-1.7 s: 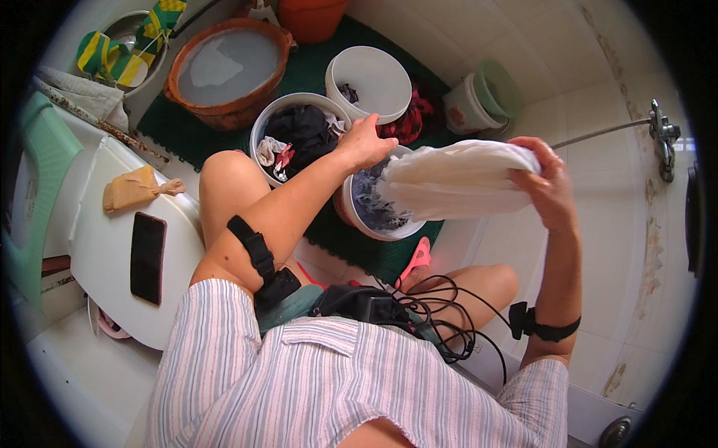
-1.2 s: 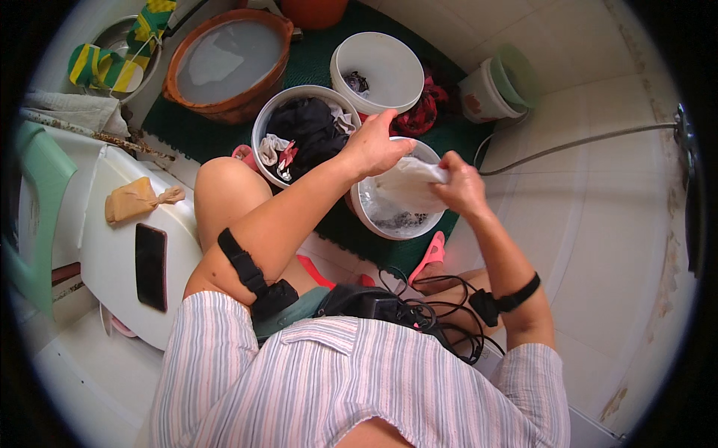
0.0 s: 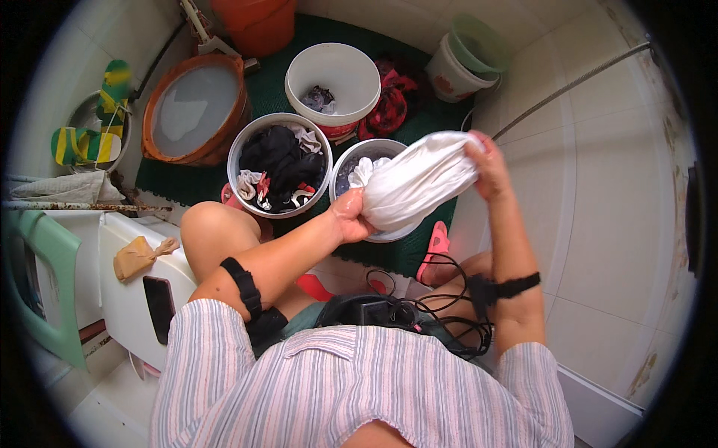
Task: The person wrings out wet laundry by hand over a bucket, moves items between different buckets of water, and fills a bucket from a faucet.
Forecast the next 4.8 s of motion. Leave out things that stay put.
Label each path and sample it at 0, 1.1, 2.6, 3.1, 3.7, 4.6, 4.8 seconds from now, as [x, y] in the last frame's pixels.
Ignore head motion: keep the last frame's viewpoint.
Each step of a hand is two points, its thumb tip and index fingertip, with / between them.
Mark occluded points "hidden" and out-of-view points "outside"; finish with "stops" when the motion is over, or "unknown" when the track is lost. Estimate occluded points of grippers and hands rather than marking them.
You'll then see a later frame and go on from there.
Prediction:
white garment: [417, 181] [384, 197] [394, 187] [392, 179] [405, 182] [388, 182] [396, 182]
left hand: [374, 186]/[390, 186] [386, 233]/[357, 193] [392, 215]/[381, 186] [388, 196]/[366, 168] [409, 205]/[374, 175] [398, 203]/[361, 168] [380, 170]/[387, 170]
right hand: [459, 144]/[452, 134] [369, 165]/[373, 173] [370, 152]/[377, 151] [380, 137]/[394, 137] [431, 137]/[391, 140] [378, 151]/[387, 157] [433, 144]/[392, 144]

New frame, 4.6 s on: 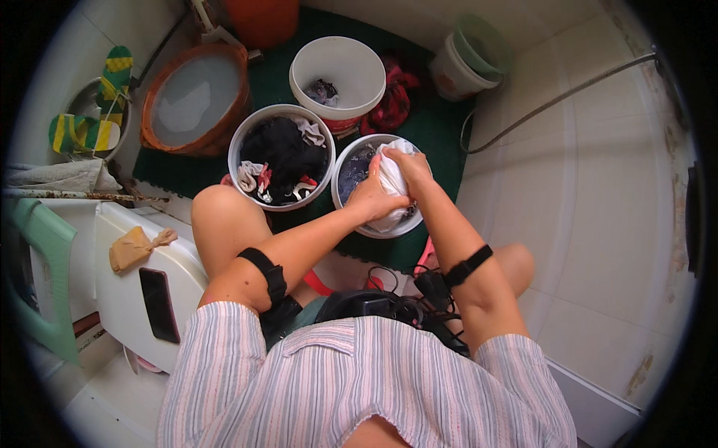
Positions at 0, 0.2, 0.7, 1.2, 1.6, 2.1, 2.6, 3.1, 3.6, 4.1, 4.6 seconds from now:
white garment: [392, 179] [401, 179] [418, 189] [407, 192] [402, 194] [391, 128] [337, 92] stops
leopard-print garment: hidden hidden hidden hidden hidden [399, 188] [390, 184] [381, 202] [400, 179] stops
left hand: [401, 201]/[365, 163] [386, 166]/[391, 167] [408, 182]/[419, 183] [411, 207]/[402, 189] [400, 206]/[385, 191] [328, 131]/[361, 143] [329, 113]/[345, 127] [345, 103]/[354, 117] [355, 98]/[359, 109] [348, 101]/[357, 109] [369, 91]/[370, 99]
right hand: [383, 147]/[391, 153] [439, 144]/[397, 141] [425, 141]/[422, 141] [389, 161]/[394, 158] [387, 161]/[389, 156] [405, 75]/[412, 82] [390, 194]/[397, 180] [373, 200]/[378, 198] [427, 143]/[434, 149] [366, 183]/[372, 161] [424, 167]/[426, 165]

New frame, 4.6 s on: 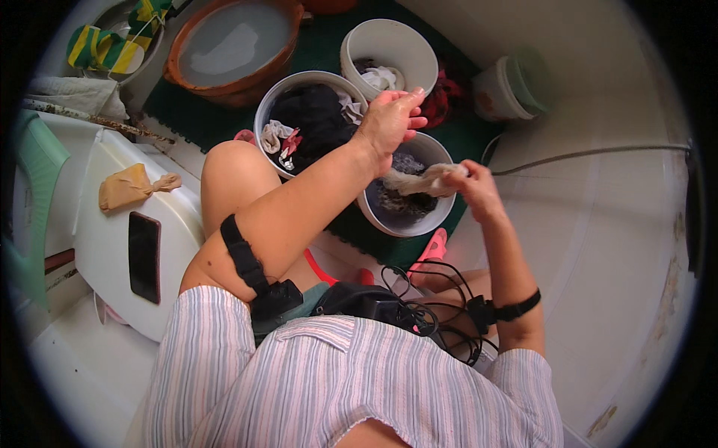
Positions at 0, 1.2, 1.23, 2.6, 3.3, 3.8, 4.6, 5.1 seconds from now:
leopard-print garment: [417, 185] [394, 199] [397, 198] hidden hidden [445, 188] [410, 199] [406, 188]
left hand: [412, 89]/[409, 97] [401, 109]/[392, 109] [401, 113]/[392, 111] [397, 169]/[394, 150] [390, 164]/[385, 180] [428, 183]/[438, 188] [415, 210]/[413, 205] [392, 212]/[379, 181]
right hand: [438, 177]/[441, 176] [399, 198]/[401, 184] [402, 195]/[405, 185] [386, 182]/[385, 161] [402, 179]/[408, 166] [455, 187]/[458, 169] [411, 165]/[402, 165] [395, 165]/[403, 165]

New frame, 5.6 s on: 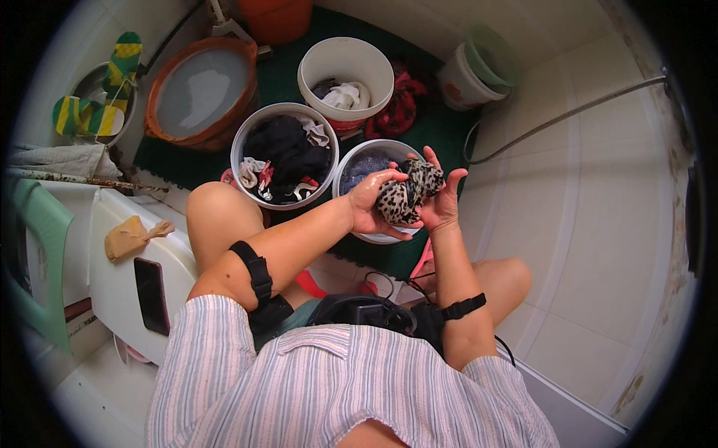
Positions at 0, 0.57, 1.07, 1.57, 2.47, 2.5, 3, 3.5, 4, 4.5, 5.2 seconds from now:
leopard-print garment: [408, 190] [399, 193] [394, 181] [413, 184] [395, 200] [394, 199] [326, 79] stops
blue-gray garment: [361, 172] [361, 172] [361, 172] [361, 172] [361, 172] [361, 172] [361, 172] [370, 213] [370, 199] [376, 206] [445, 167]
left hand: [401, 181]/[412, 193] [407, 211]/[398, 202] [401, 200]/[385, 188] [409, 174]/[424, 183] [401, 218]/[393, 203] [401, 216]/[393, 199] [335, 109]/[334, 121] [338, 119]/[339, 125] [345, 102]/[343, 105] [359, 109]/[344, 106] [392, 135]/[379, 113]
right hand: [455, 167]/[415, 153] [378, 159]/[386, 167] [379, 147]/[386, 154] [425, 131]/[421, 138] [371, 159]/[377, 159] [370, 157]/[376, 158] [389, 118]/[390, 115] [359, 177]/[371, 163] [382, 229]/[374, 215] [395, 197]/[396, 168] [496, 139]/[491, 135]

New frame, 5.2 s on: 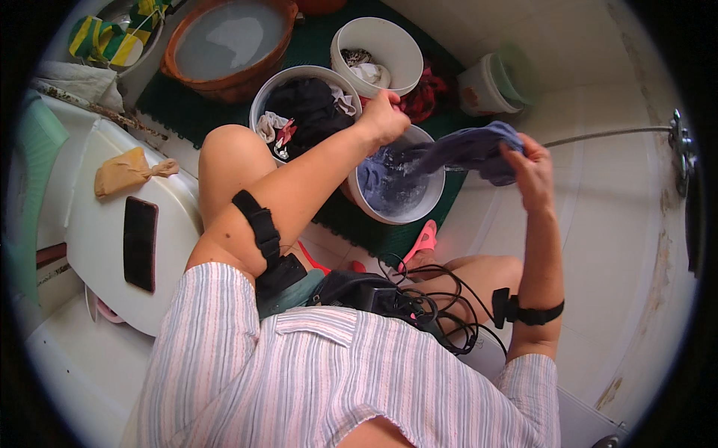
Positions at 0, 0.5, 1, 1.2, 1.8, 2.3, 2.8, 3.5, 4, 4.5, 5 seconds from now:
blue-gray garment: [466, 151] [520, 114] [390, 177] [374, 167] [377, 179] [420, 159] [427, 153] [381, 184] [400, 168] [455, 84] [412, 147]
left hand: [399, 125]/[389, 104] [411, 182]/[419, 153] [381, 158]/[380, 170] [396, 180]/[379, 174] [410, 100]/[397, 105] [407, 81]/[402, 73] [403, 88]/[389, 82] [376, 93]/[365, 86] [398, 158]/[391, 106] [436, 157]/[438, 92] [411, 157]/[415, 163]
right hand: [498, 145]/[494, 140] [584, 100]/[573, 86] [377, 188]/[389, 151] [360, 192]/[364, 162] [371, 208]/[360, 194] [476, 172]/[455, 132] [479, 133]/[477, 116] [354, 215]/[356, 181] [408, 178]/[414, 141] [458, 71]/[460, 52] [445, 127]/[425, 108]

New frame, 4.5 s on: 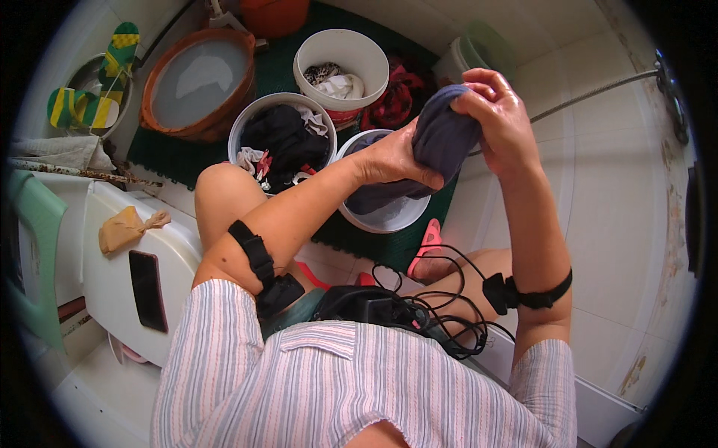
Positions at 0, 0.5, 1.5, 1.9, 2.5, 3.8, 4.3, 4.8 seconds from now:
blue-gray garment: [438, 140] [400, 190] [395, 176] [386, 184] [401, 171] [428, 172] [421, 167] [399, 180]
left hand: [431, 193]/[433, 117] [407, 188]/[413, 192] [399, 187]/[383, 170] [390, 165]/[394, 183] [411, 184]/[402, 177] [424, 181]/[427, 171] [437, 188]/[434, 175] [420, 186]/[404, 178]
right hand: [450, 101]/[452, 76] [441, 155]/[421, 132] [396, 148]/[403, 136] [425, 148]/[406, 116] [381, 127]/[385, 136] [494, 159]/[455, 106] [404, 136]/[409, 117] [390, 144]/[405, 131]

